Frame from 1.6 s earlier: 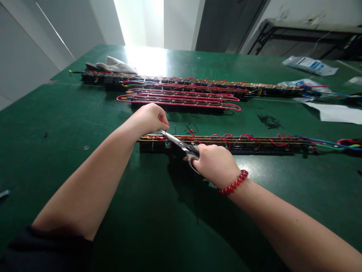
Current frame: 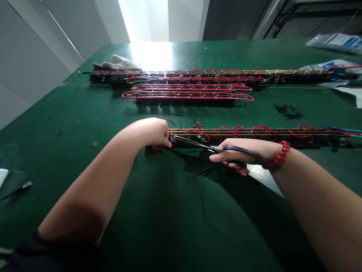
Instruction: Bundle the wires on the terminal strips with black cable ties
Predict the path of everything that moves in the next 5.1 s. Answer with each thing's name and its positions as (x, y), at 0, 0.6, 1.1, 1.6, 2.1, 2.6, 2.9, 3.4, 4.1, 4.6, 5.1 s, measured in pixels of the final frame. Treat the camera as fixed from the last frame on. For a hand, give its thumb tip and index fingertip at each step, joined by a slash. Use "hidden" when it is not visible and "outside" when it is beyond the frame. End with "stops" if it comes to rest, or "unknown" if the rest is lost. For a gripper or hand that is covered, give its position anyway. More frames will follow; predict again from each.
scissors with gray-black handles: (210, 148) (205, 146) (206, 146) (205, 153) (206, 164) (240, 182) (237, 177) (238, 170) (234, 172) stops
black wired terminal strip: (243, 137) (243, 136) (242, 136) (240, 137) (240, 138) (240, 138) (240, 138) (241, 139) (230, 132) (215, 131) (215, 125)
left hand: (168, 146)/(161, 147) (168, 147)/(162, 148) (168, 147)/(162, 150) (161, 142)/(152, 146) (167, 109)/(163, 113) (182, 120)/(177, 123) (186, 125)/(180, 128) (204, 147)/(198, 128) (196, 135)/(190, 125) (188, 136)/(179, 128) (174, 131)/(178, 116)
right hand: (205, 160)/(232, 166) (198, 155)/(225, 162) (197, 159)/(221, 161) (198, 169)/(223, 166) (202, 180)/(220, 173) (259, 177)/(252, 178) (255, 176)/(248, 175) (256, 177)/(250, 173) (250, 176)/(243, 171) (285, 133)/(279, 115) (304, 129)/(292, 126)

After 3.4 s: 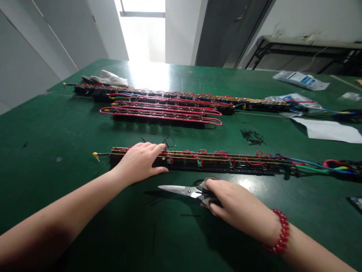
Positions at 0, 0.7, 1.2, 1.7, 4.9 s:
scissors with gray-black handles: (195, 193) (189, 195) stops
black wired terminal strip: (201, 161) (191, 153) (180, 151) (182, 145) (165, 107)
black wired terminal strip: (173, 102) (173, 102) (173, 102) (173, 102) (190, 71)
left hand: (167, 166)/(164, 147) (160, 155)/(158, 143) (152, 155)/(148, 146) (143, 148)/(148, 134) unknown
right hand: (210, 200)/(205, 196) (202, 199)/(198, 194) (239, 157)/(234, 141) (258, 154)/(249, 151) (253, 53)/(261, 45)

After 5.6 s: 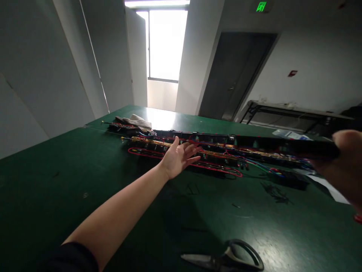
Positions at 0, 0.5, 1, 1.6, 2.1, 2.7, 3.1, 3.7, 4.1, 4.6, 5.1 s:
black wired terminal strip: (221, 148) (219, 185) (188, 181) (167, 163) (160, 154) (176, 159) (185, 162) (137, 166) (135, 165) (136, 166) (137, 171)
left hand: (179, 136)/(198, 141) (172, 162)/(188, 176) (159, 171)/(161, 172) (124, 109)/(141, 126) (142, 84)/(140, 100) unknown

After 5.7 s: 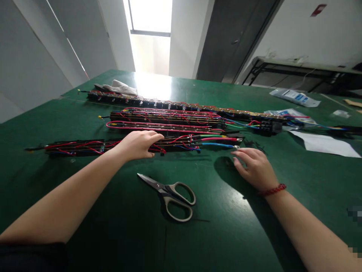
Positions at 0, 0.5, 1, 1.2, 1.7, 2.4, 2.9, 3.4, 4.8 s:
black wired terminal strip: (122, 145) (123, 149) (126, 149) (124, 150) (125, 156) (123, 156) stops
left hand: (151, 151)/(163, 138) (164, 154)/(166, 144) (162, 150)/(165, 144) (159, 151)/(163, 145) (153, 164)/(160, 159) stops
right hand: (233, 158)/(230, 156) (236, 153)/(240, 142) (231, 146)/(231, 132) (236, 150)/(238, 138) (249, 185)/(246, 171) (265, 145)/(251, 144) (238, 146)/(249, 132) (246, 142)/(247, 136) (262, 137)/(252, 134)

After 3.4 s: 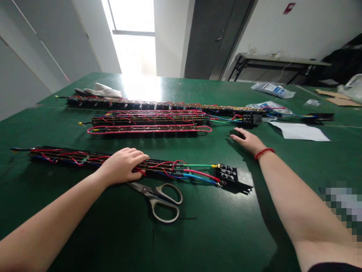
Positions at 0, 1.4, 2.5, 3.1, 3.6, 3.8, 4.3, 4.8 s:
scissors with gray-black handles: (152, 194) (152, 194) (149, 195) (210, 142) (208, 147) (206, 148) stops
black wired terminal strip: (106, 162) (104, 162) (107, 162) (108, 159) (104, 165) (104, 165) (101, 169) (110, 169)
left hand: (139, 169)/(148, 160) (141, 169)/(147, 158) (138, 158)/(144, 157) (143, 165)/(142, 152) (144, 172)/(146, 159) (146, 172)/(147, 159) (147, 175)/(146, 162) (144, 237)/(161, 193)
right hand: (231, 136)/(231, 130) (243, 130)/(234, 128) (167, 201)/(168, 196) (224, 146)/(223, 142) (226, 148)/(224, 145) (219, 152)/(216, 150) (189, 177)/(190, 167) (194, 252)/(182, 197)

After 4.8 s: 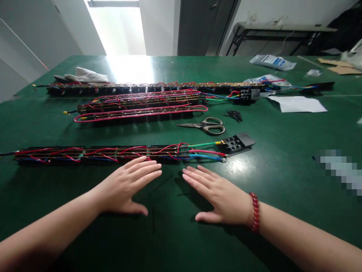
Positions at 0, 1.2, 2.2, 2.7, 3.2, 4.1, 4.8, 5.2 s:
black cable tie: (161, 184) (161, 184) (171, 191) (176, 194) (174, 197) (179, 195) (171, 199) (177, 200)
black cable tie: (183, 194) (176, 190) (188, 169) hidden hidden hidden hidden hidden
left hand: (146, 212)/(160, 173) (157, 185)/(159, 175) unknown
right hand: (194, 220)/(181, 175) (184, 183)/(184, 186) (189, 167)/(195, 167) (232, 135)/(234, 117) (187, 195)/(179, 192) (200, 176)/(190, 181) (186, 196)/(186, 199) (185, 195)/(176, 187)

